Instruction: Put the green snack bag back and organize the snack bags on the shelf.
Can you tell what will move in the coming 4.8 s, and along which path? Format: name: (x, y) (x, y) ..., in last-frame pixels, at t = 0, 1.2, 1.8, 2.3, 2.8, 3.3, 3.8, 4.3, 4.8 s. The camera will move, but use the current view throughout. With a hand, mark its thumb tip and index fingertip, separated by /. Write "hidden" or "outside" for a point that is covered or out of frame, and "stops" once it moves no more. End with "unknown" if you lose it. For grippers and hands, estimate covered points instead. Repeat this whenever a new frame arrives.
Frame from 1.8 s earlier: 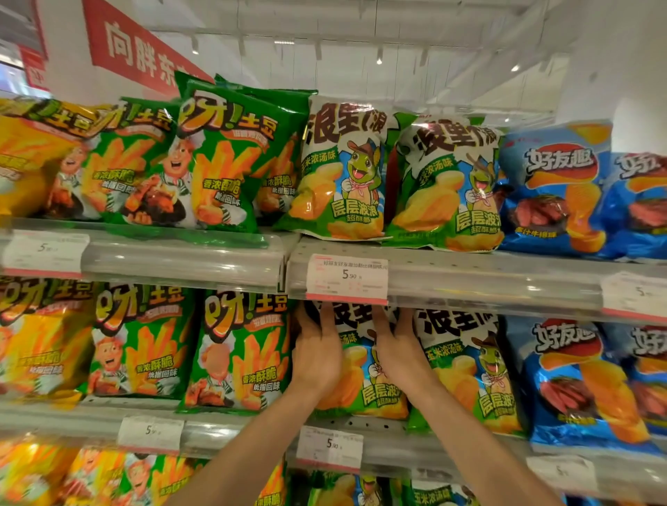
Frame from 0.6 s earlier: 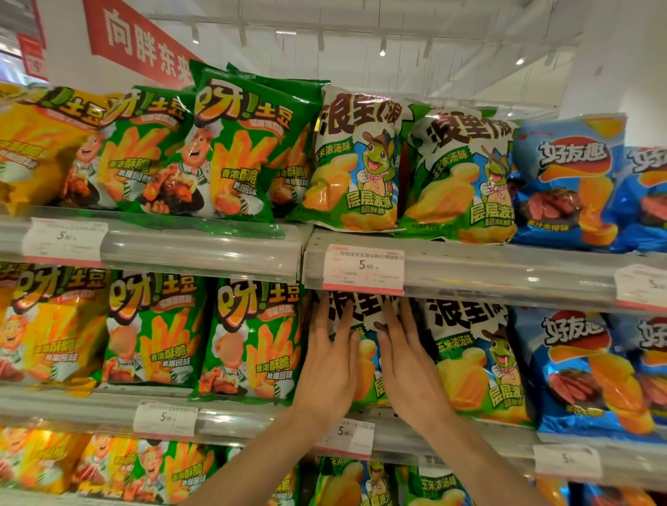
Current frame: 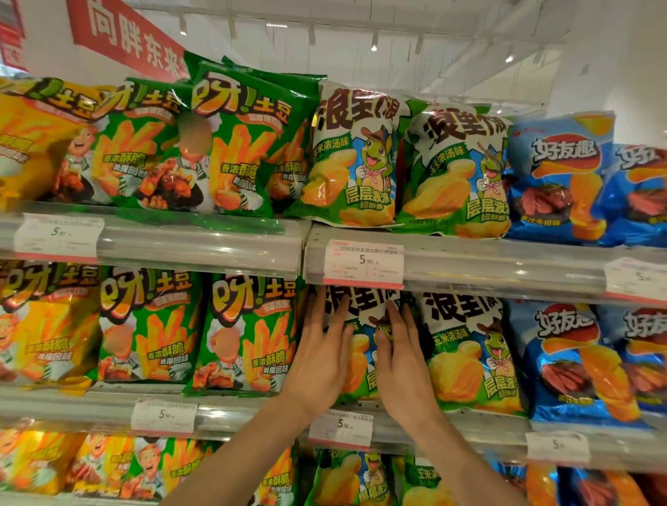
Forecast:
blue steak potato chip bag: (576, 364) (576, 364) (576, 364) (576, 364) (576, 364) (576, 364) (576, 364) (583, 368) (589, 369)
left hand: (349, 326)/(346, 292) (484, 363)/(449, 295) (483, 356)/(459, 289) (407, 345)/(382, 302) (402, 345)/(387, 304) (394, 340)/(381, 306) (552, 364)/(537, 329) (580, 355)/(560, 304) (587, 369)/(555, 308)
right hand: (379, 331)/(387, 297) (499, 370)/(501, 303) (491, 372)/(493, 298) (447, 347)/(481, 299) (438, 344)/(472, 302) (439, 343)/(453, 301) (598, 353)/(617, 322) (599, 380)/(586, 313) (617, 381)/(596, 307)

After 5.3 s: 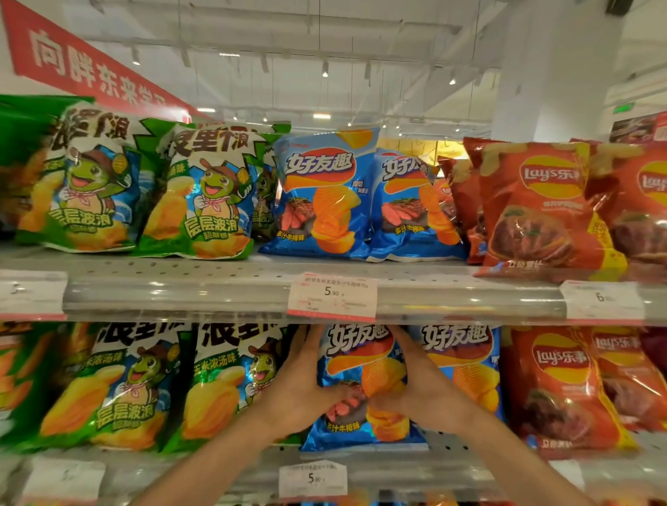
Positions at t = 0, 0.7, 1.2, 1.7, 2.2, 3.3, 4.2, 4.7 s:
blue steak potato chip bag: (362, 384) (350, 381) (344, 384) (358, 381) stops
blue steak potato chip bag: (461, 368) (461, 368) (461, 368) (461, 368) (453, 378) (457, 382) (451, 380) (450, 381)
left hand: (354, 392)/(340, 313) (279, 372)/(270, 334) (278, 372)/(268, 332) (399, 382)/(394, 334) (448, 364)/(430, 310) (465, 398)/(436, 310) (382, 388)/(365, 344) (374, 385)/(358, 344)
right hand: (369, 404)/(380, 317) (315, 372)/(336, 335) (312, 371)/(332, 324) (452, 362)/(463, 334) (481, 381)/(498, 351) (478, 403)/(473, 310) (412, 388)/(428, 339) (418, 385)/(429, 336)

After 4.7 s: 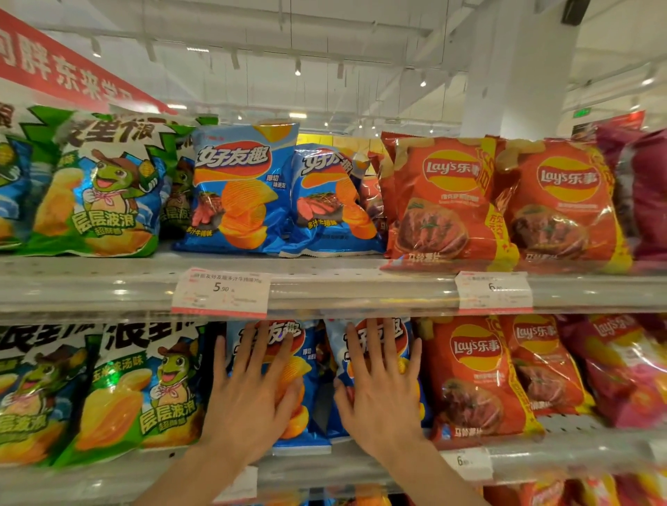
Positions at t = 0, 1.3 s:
right hand: (338, 381)/(353, 332) (341, 377)/(369, 331)

